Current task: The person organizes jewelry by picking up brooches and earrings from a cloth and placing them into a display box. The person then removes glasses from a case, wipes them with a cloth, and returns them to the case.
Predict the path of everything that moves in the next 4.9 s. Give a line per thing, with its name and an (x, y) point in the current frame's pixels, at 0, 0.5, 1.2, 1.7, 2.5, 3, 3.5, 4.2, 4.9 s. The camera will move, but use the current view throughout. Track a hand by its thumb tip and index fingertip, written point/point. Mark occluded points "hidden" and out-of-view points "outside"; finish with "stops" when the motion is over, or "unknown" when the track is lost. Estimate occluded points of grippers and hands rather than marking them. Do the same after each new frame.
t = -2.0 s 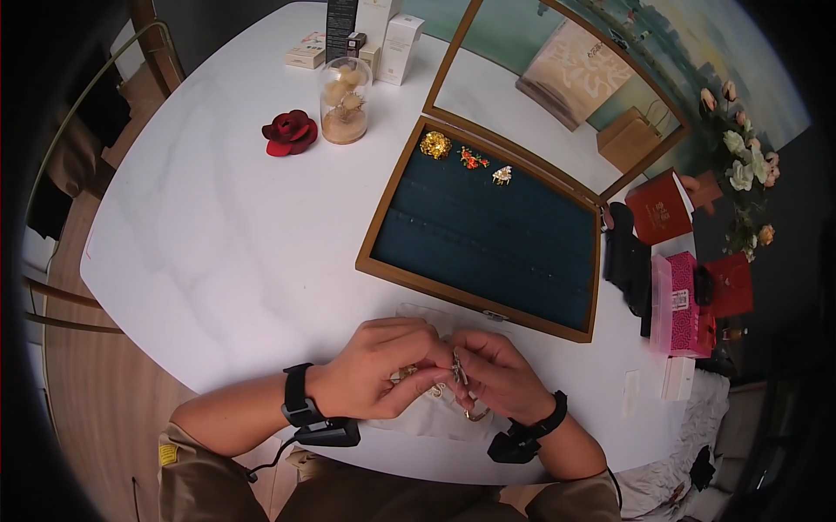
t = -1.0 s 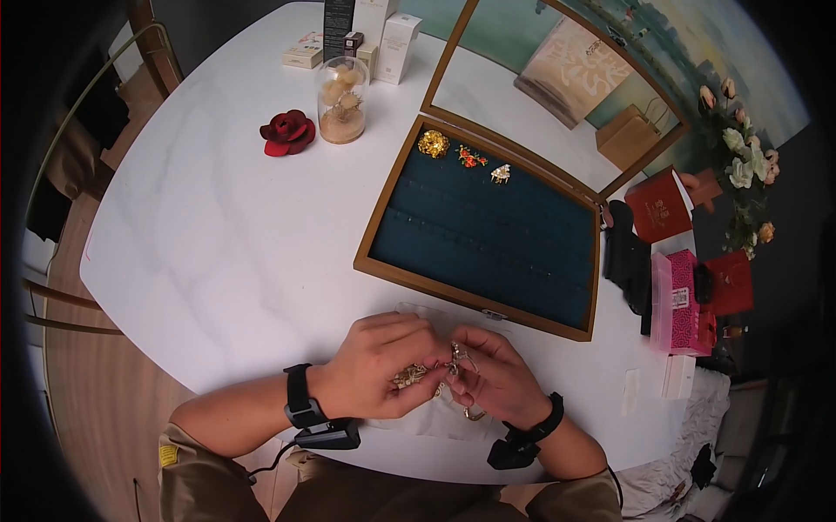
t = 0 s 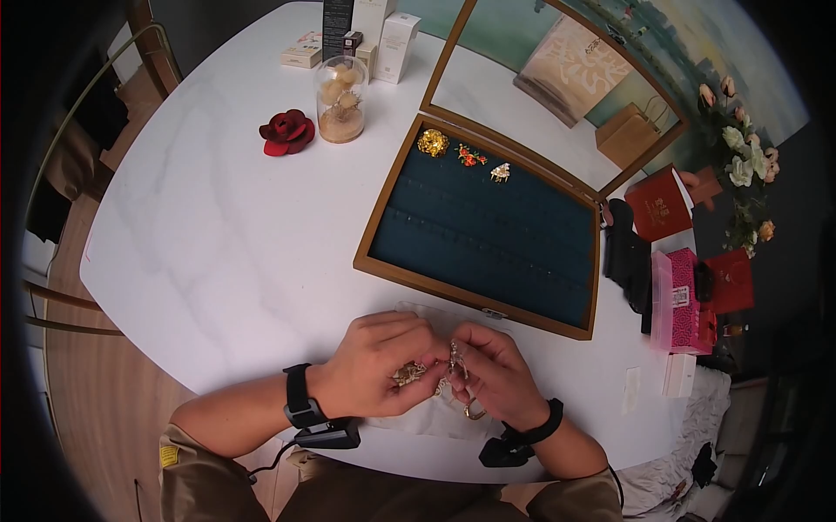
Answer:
silver flower-sprig brooch: (453, 358) (450, 356) (454, 354) (446, 361) (443, 362) (442, 364) (444, 356) (450, 375) (450, 391)
left hand: (435, 367)/(433, 362) (429, 361)/(428, 358) (438, 365)/(438, 359) (436, 368)/(446, 350) (434, 369)/(447, 357) (430, 369)/(445, 360) (432, 361)/(431, 348) (431, 373)/(446, 366) (430, 392)/(447, 378)
right hand: (455, 342)/(449, 360) (459, 338)/(449, 358) (460, 341)/(453, 363) (454, 346)/(436, 362) (454, 347)/(434, 360) (454, 347)/(438, 361) (460, 338)/(445, 361) (457, 349)/(421, 370) (453, 359)/(426, 390)

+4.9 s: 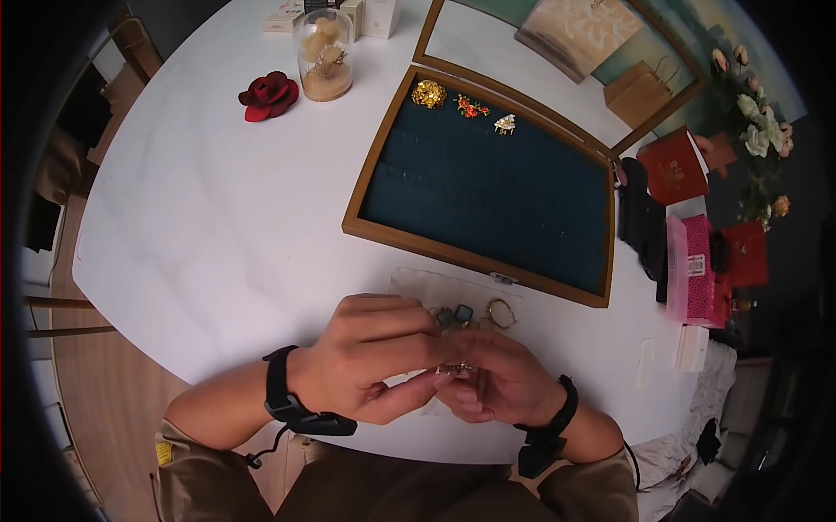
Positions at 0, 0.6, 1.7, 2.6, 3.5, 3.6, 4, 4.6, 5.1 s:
silver flower-sprig brooch: (456, 371) (449, 363) (449, 356) (457, 362) (456, 356) stops
left hand: (432, 373)/(452, 357) (426, 363)/(436, 351) (426, 361)/(433, 351) (428, 357)/(436, 352) (426, 357)/(443, 357) (429, 363)/(445, 357) (435, 362)/(425, 368) (443, 357)/(452, 337) (434, 352)/(434, 342)
right hand: (458, 333)/(429, 369) (447, 377)/(432, 354) (445, 370)/(443, 343) (442, 370)/(447, 355) (448, 368)/(452, 352) (449, 368)/(454, 352) (453, 372)/(458, 350) (448, 367)/(453, 351) (446, 367)/(449, 350)

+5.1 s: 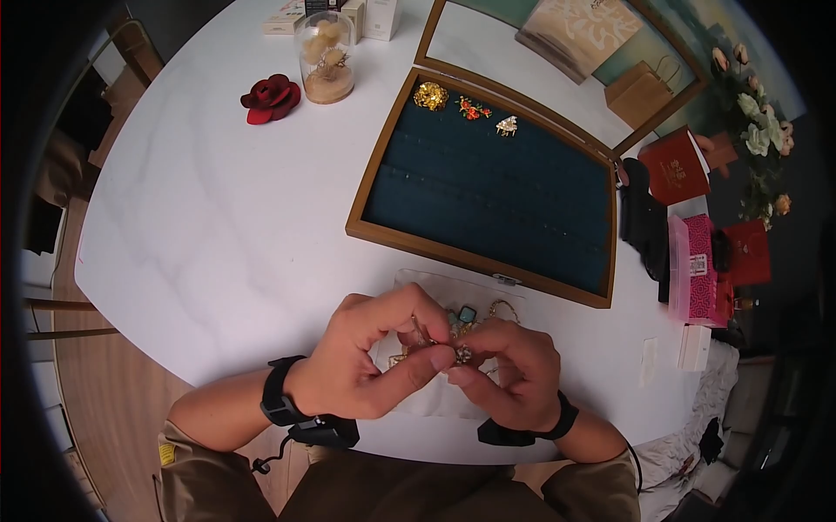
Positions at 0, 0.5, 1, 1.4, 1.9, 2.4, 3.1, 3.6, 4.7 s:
silver flower-sprig brooch: (457, 352) (459, 351) (460, 351) (464, 353) (466, 357) (467, 358) (463, 353) (504, 285) (534, 136)
left hand: (439, 353)/(438, 343) (442, 352)/(433, 346) (443, 353)/(433, 351) (450, 360)/(438, 360) (444, 366)/(445, 362) (441, 369)/(445, 356) (444, 354)/(454, 335) (446, 341)/(453, 286) (429, 293)/(431, 262)
right hand: (450, 368)/(453, 352) (451, 364)/(455, 349) (450, 364)/(454, 350) (463, 369)/(451, 347) (468, 378)/(450, 346) (468, 375)/(449, 349) (478, 353)/(466, 328) (526, 300)/(526, 276) (547, 136)/(548, 128)

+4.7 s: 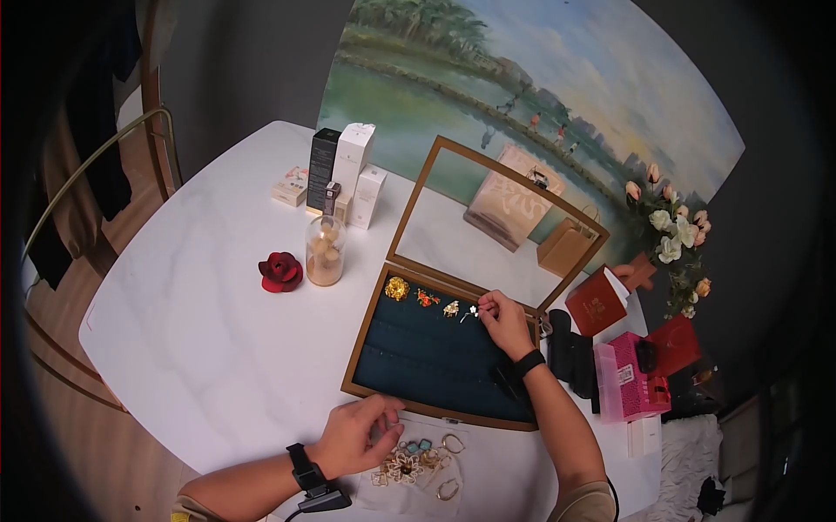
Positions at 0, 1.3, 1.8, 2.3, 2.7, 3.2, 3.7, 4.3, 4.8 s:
gold openwork flower brooch with dark center: (404, 468) (404, 468) (404, 468) (404, 468) (404, 468) (407, 470) (408, 481) (411, 493) (413, 482)
left hand: (398, 428)/(400, 409) (394, 422)/(396, 411) (388, 421)/(394, 412) (383, 452)/(393, 444) (412, 482)/(413, 452) (406, 483)/(409, 455) (409, 494)/(409, 468) (413, 507)/(411, 482) (414, 492)/(407, 469)
right hand: (481, 310)/(482, 303) (490, 318)/(495, 310) (480, 317)/(489, 310) (480, 443)/(482, 425) (456, 480)/(456, 464) (459, 468)/(457, 453) stops

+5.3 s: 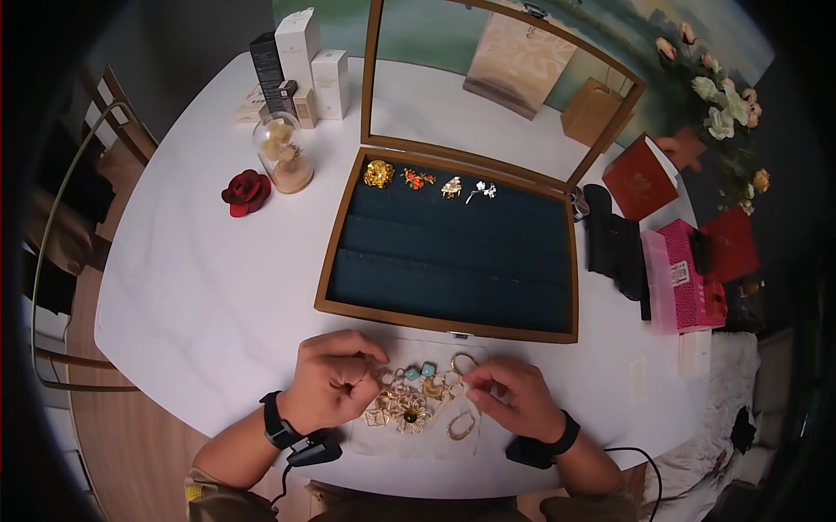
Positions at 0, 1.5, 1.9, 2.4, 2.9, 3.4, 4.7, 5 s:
left hand: (376, 374)/(355, 388) (377, 385)/(400, 359) (368, 378)/(384, 363) (378, 397)/(383, 371) (381, 392)/(385, 374) (403, 425)/(404, 414) (396, 424)/(404, 407) (405, 433)/(407, 426)
right hand: (468, 395)/(469, 381) (473, 385)/(469, 376) (474, 385)/(471, 374) (474, 383)/(471, 373) (476, 383)/(472, 375) (475, 383)/(472, 373) (478, 374)/(476, 368) (478, 374)/(475, 367)

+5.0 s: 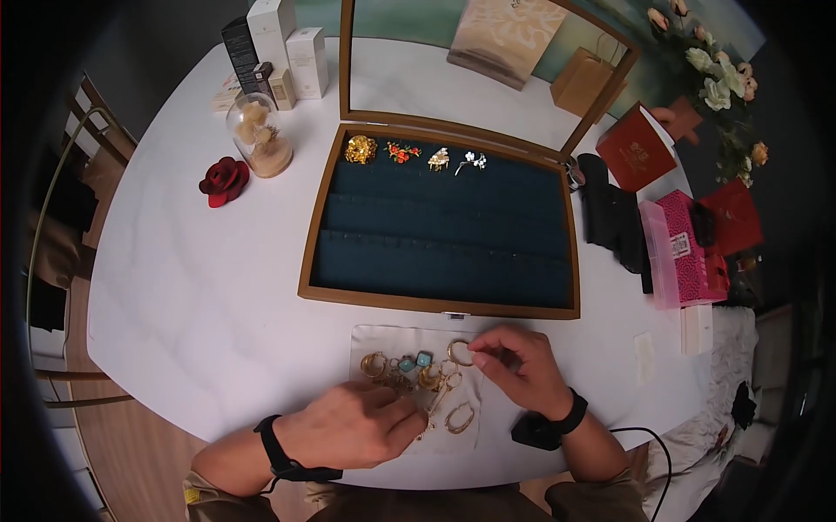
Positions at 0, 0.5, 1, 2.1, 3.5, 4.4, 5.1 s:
gold openwork flower brooch with dark center: (403, 403) (382, 390) (414, 438) (416, 428) (431, 394) (432, 406) (432, 414)
left hand: (403, 424)/(404, 417) (384, 411)/(383, 378) (411, 451)/(411, 432) (415, 455)/(412, 423) (415, 415)/(438, 375) (417, 421)/(440, 402) (424, 447)/(431, 408)
right hand: (477, 357)/(474, 349) (477, 358)/(474, 352) (476, 358)/(474, 351) (434, 434)/(432, 416) (442, 406)/(447, 414) (438, 408)/(453, 410) (447, 419)/(444, 390)

